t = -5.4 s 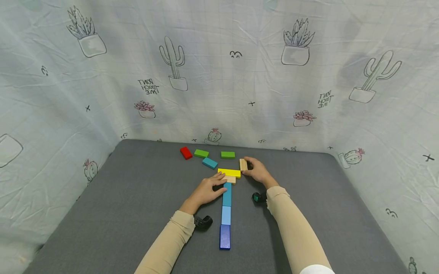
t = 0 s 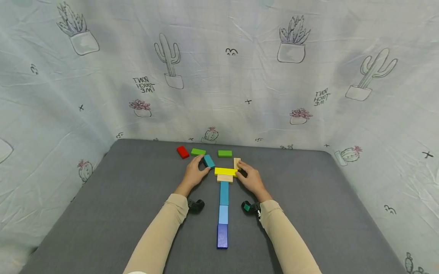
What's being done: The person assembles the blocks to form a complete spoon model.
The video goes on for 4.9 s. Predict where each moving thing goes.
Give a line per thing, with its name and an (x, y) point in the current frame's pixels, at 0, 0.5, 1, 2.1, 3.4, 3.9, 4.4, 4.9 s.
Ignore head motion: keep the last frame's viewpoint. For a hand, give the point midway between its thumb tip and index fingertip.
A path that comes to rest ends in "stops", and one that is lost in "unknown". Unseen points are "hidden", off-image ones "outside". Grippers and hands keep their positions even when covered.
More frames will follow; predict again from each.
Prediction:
red block: (182, 152) (182, 152) (182, 152) (182, 152) (182, 151) (183, 152) (182, 153) (202, 157)
left hand: (204, 161) (208, 161) (209, 162) (205, 160) (177, 151) (177, 152) (177, 152) (198, 156)

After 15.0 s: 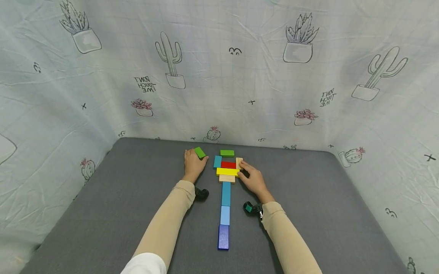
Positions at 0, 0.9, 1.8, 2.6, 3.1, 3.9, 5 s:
green block: (200, 153) (196, 151) (195, 151) (214, 153) (226, 157) (230, 159) (230, 159)
left hand: (198, 153) (192, 154) (190, 153) (207, 153) (220, 156) (224, 157) (223, 158)

